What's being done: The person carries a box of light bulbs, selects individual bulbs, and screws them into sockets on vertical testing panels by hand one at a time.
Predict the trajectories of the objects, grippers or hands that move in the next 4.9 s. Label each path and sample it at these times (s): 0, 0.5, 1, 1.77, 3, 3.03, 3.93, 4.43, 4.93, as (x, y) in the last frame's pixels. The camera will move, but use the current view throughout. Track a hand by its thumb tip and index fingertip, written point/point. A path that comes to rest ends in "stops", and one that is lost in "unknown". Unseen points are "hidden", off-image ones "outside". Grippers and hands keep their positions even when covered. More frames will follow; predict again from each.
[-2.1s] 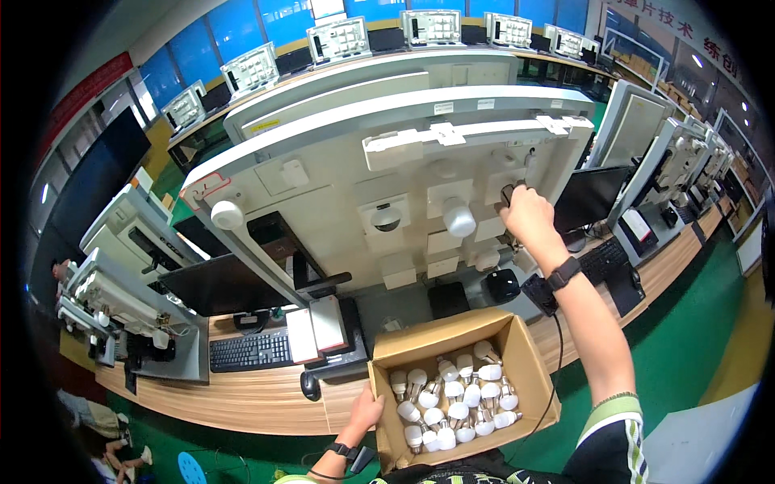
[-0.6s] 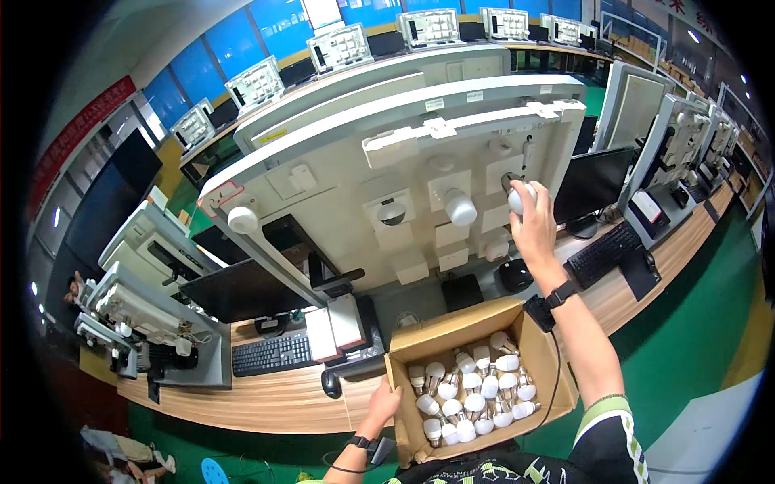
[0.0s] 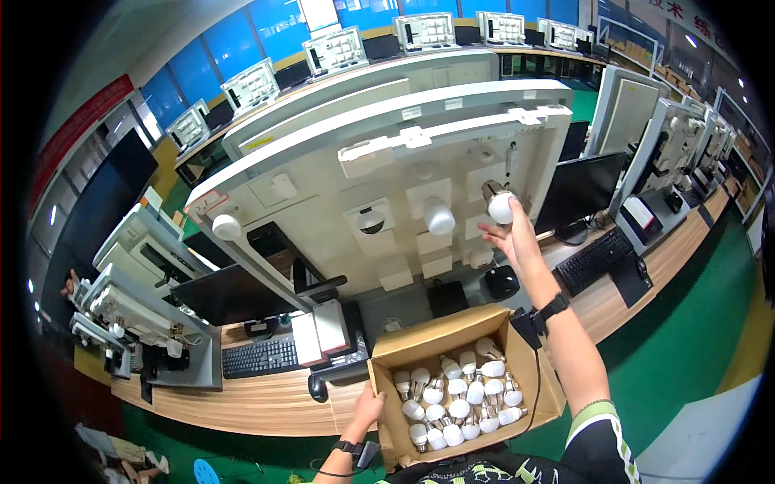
round white bulb with silver neck: (500, 206) (501, 207) (511, 307) hidden hidden hidden hidden hidden hidden
left hand: (383, 392)/(375, 382) (383, 393)/(375, 382) (376, 381)/(359, 364) (432, 200)/(440, 207) (413, 204)/(438, 207) (416, 205)/(441, 208) (419, 210)/(441, 209) (418, 212)/(440, 209) (426, 217)/(447, 214)
right hand: (514, 197)/(496, 202) (502, 203)/(504, 207) (508, 324)/(520, 295) (545, 392)/(549, 383) (553, 380)/(553, 379) stops

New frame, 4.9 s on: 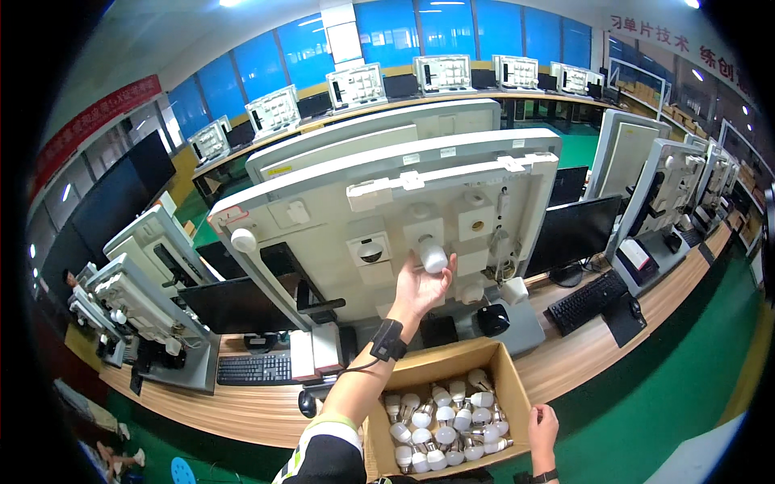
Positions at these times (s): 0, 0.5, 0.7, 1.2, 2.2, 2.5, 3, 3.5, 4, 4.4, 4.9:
cardboard box of light bulbs: (446, 413) (448, 415) (442, 415) (440, 424) outside outside outside outside outside (199, 472) outside
white cylindrical bulb: (432, 255) (464, 339) hidden hidden hidden hidden hidden hidden hidden hidden hidden
left hand: (418, 251)/(437, 249) (456, 328)/(465, 336) (439, 413)/(428, 398) (379, 446)/(371, 428) (281, 483)/(293, 472) outside outside/(235, 480) (207, 481)/(216, 477) (184, 457)/(195, 454) (175, 437)/(181, 431) (171, 456)/(178, 456)
right hand: (536, 410)/(536, 410) (528, 413)/(535, 409) (521, 418)/(528, 411) (521, 439)/(527, 440) outside outside outside outside outside outside unknown

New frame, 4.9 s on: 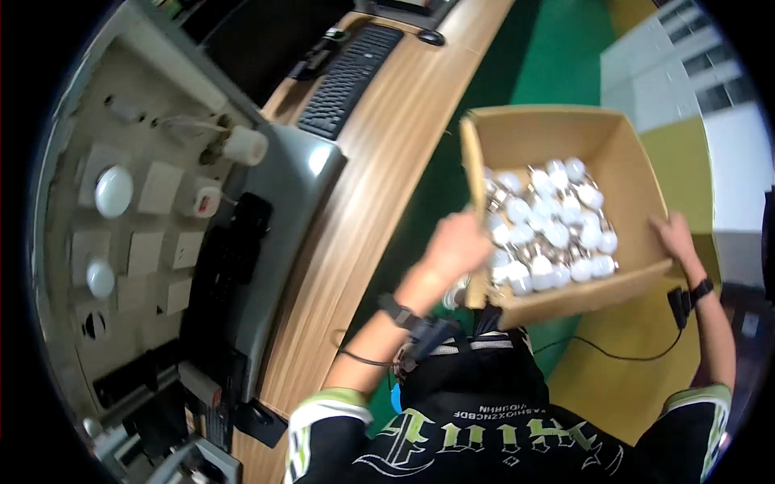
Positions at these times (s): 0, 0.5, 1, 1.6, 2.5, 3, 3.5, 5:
cardboard box of light bulbs: (559, 215) (503, 249) (501, 318) (496, 320) (401, 293) (389, 279) (390, 283) (396, 272)
round white bulb with silver neck: (113, 191) (113, 191) (113, 191) (113, 191) (113, 191) (113, 191) (150, 109) (163, 92)
left hand: (481, 231)/(473, 224) (371, 282)/(370, 268) (412, 360)/(409, 339) (397, 384)/(380, 354) (394, 386)/(388, 378) (382, 357)/(370, 339) (382, 353)/(364, 335) (398, 342)/(381, 319)
right hand: (652, 216)/(655, 218) (592, 218)/(594, 215) (628, 302)/(639, 297) (622, 313)/(625, 303) (496, 204)/(496, 191) (337, 133)/(343, 82) (119, 141)/(134, 92) (145, 120)/(144, 73)

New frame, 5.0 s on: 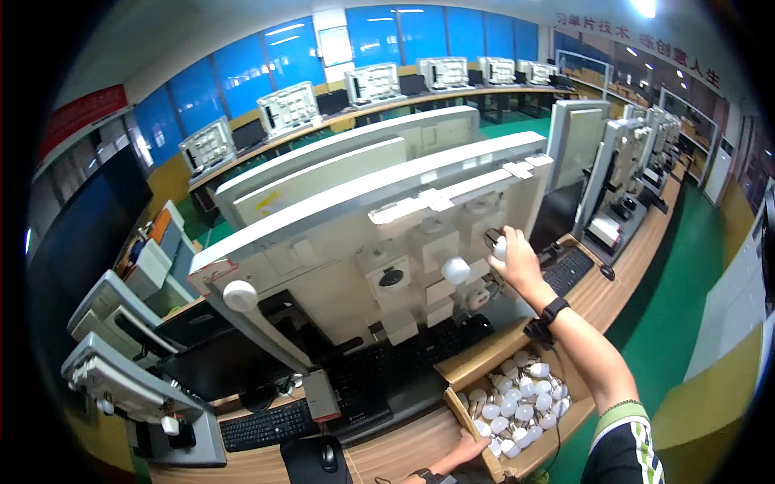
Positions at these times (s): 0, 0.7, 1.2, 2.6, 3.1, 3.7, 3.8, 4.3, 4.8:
small white bulb: (454, 269) (454, 269) (454, 269) (450, 268) (445, 270) (438, 263) (449, 263) (438, 266) (438, 272)
right hand: (494, 252)/(505, 233) (498, 240)/(497, 237) (498, 244)/(496, 239) (462, 249)/(443, 264) (451, 251)/(440, 264) (434, 275)/(450, 263) (442, 276)/(455, 262) (428, 258)/(438, 260) (441, 251)/(437, 260)

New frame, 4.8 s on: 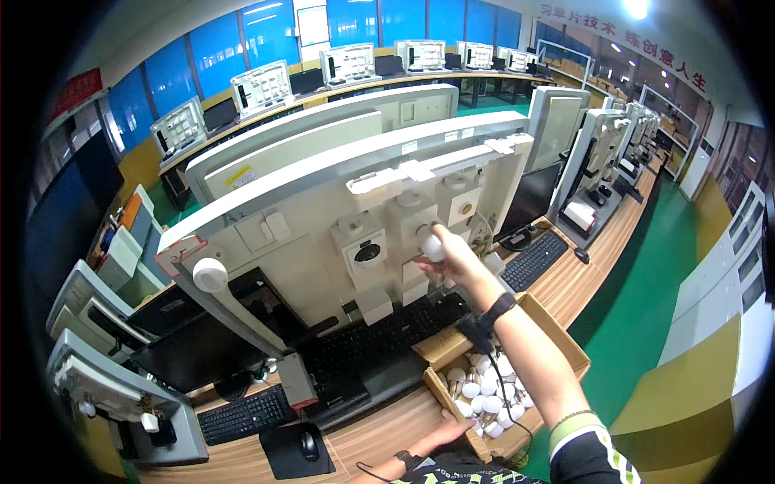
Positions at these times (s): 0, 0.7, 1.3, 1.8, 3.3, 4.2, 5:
cardboard box of light bulbs: (496, 382) (495, 380) (505, 381) (502, 382) (488, 434) outside outside
left hand: (471, 421)/(463, 410) (468, 420)/(457, 404) (472, 425)/(468, 412) (466, 428)/(460, 419) (413, 449)/(413, 445) (288, 467)/(291, 455) outside/(190, 482)
right hand: (433, 226)/(427, 236) (427, 240)/(437, 228) (516, 394)/(516, 390) (590, 379)/(592, 377) (565, 457)/(571, 451) outside outside

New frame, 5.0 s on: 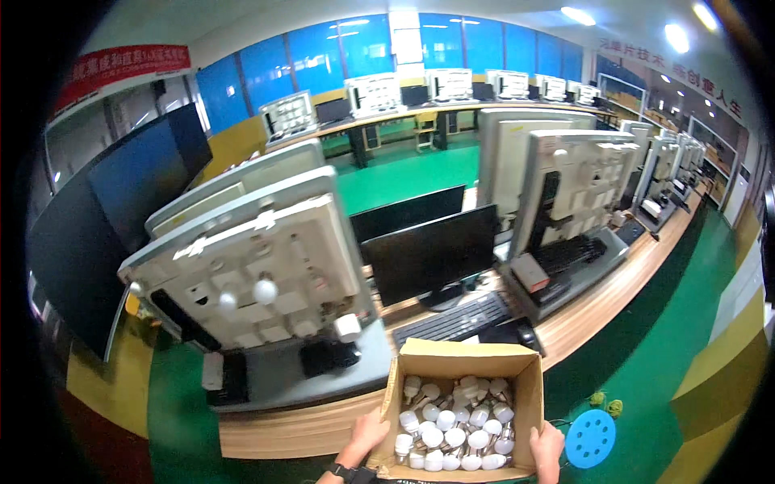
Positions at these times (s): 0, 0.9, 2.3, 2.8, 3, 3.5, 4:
cardboard box of light bulbs: (460, 414) (284, 436) stops
round white bulb with silver neck: (264, 290) (264, 290) (263, 290) (264, 290) (266, 287) (264, 285) (250, 339)
left hand: (387, 421)/(385, 410) (244, 448)/(244, 443) (228, 388)/(234, 387) stops
right hand: (534, 430)/(540, 429) (344, 444)/(354, 446) (269, 273)/(277, 281) (277, 271)/(279, 278) (268, 284)/(283, 277) (271, 285)/(283, 280) (253, 325)/(258, 335)

